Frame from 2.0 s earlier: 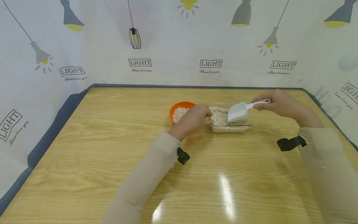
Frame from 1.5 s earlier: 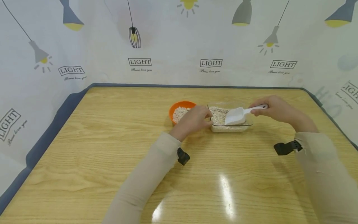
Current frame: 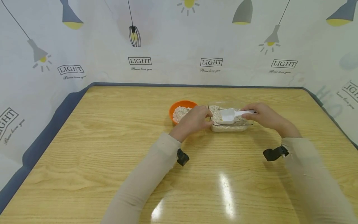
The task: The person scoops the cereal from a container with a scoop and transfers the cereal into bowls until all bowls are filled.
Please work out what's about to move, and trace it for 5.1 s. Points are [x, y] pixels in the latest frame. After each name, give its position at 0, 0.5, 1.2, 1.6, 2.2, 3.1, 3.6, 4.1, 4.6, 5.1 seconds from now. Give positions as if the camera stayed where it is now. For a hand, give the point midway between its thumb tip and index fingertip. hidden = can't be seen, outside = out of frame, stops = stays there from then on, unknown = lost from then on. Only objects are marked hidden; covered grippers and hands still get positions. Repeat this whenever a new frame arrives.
white plastic scoop: [232, 114] [230, 115] [231, 114] [231, 114] [234, 113] [242, 108] [240, 103] [231, 102] [216, 104] [211, 107]
left hand: [208, 122] [210, 123] [209, 123] [209, 123] [212, 121] [209, 116] [199, 113] [185, 110] [173, 110] [173, 116]
right hand: [238, 113] [237, 113] [238, 112] [238, 112] [242, 112] [251, 108] [250, 104] [240, 103] [226, 104] [221, 104]

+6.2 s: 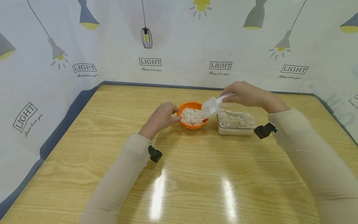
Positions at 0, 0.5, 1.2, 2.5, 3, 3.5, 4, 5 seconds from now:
white plastic scoop: [214, 105] [211, 103] [210, 101] [250, 111] [253, 114] [247, 117] [242, 117] [236, 117]
left hand: [181, 117] [181, 116] [181, 116] [212, 117] [218, 124] stops
right hand: [219, 101] [215, 100] [217, 98] [257, 108] [260, 110] [254, 113] [249, 114] [242, 117]

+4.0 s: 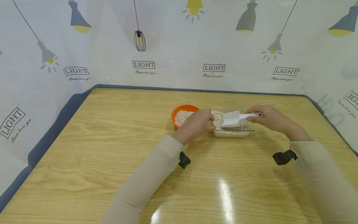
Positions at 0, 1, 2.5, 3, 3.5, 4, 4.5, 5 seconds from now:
white plastic scoop: [236, 119] [230, 119] [231, 119] [234, 118] [238, 117] [242, 113] [242, 110] [233, 106]
left hand: [212, 126] [213, 125] [213, 126] [214, 125] [213, 124] [208, 119] [195, 114] [181, 111]
right hand: [242, 116] [236, 119] [237, 119] [240, 118] [245, 118] [248, 116] [249, 112] [240, 110]

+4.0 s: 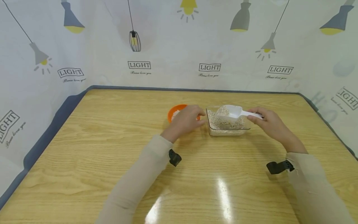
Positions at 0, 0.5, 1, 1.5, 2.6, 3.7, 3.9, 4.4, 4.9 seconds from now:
white plastic scoop: [237, 112] [237, 108] [229, 105] [217, 107] [192, 111] [191, 108] [193, 107] [197, 107] [202, 106]
left hand: [204, 119] [191, 113] [177, 111] [171, 114] [170, 117] [169, 120] [169, 120] [170, 118] [170, 117]
right hand: [244, 115] [245, 111] [236, 109] [225, 109] [200, 111] [198, 106] [200, 105] [205, 104] [208, 102]

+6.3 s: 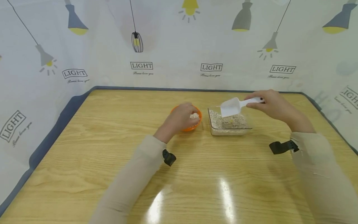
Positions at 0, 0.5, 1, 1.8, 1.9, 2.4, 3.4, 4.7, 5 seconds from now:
white plastic scoop: [237, 106] [243, 110] [246, 109] [244, 112] [243, 112] [235, 115] [228, 117] [233, 115] [236, 114]
left hand: [199, 116] [210, 121] [212, 123] stops
right hand: [242, 103] [247, 106] [249, 106] [246, 108] [245, 108] [241, 111] [233, 116] [240, 114] [243, 114]

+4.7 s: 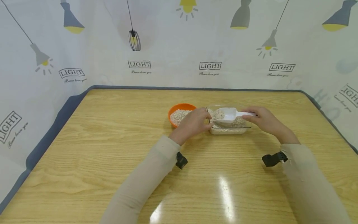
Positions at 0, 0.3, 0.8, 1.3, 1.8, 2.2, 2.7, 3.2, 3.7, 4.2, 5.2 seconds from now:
white plastic scoop: [232, 114] [235, 113] [239, 110] [234, 106] [221, 105] [213, 109] [204, 113] [200, 111] [200, 112] [202, 109] [204, 105]
left hand: [211, 122] [211, 122] [206, 118] [190, 112] [175, 111] [171, 113] [172, 117] stops
right hand: [239, 113] [242, 113] [245, 111] [241, 108] [229, 107] [221, 110] [213, 111] [207, 110] [207, 109] [209, 107] [212, 103]

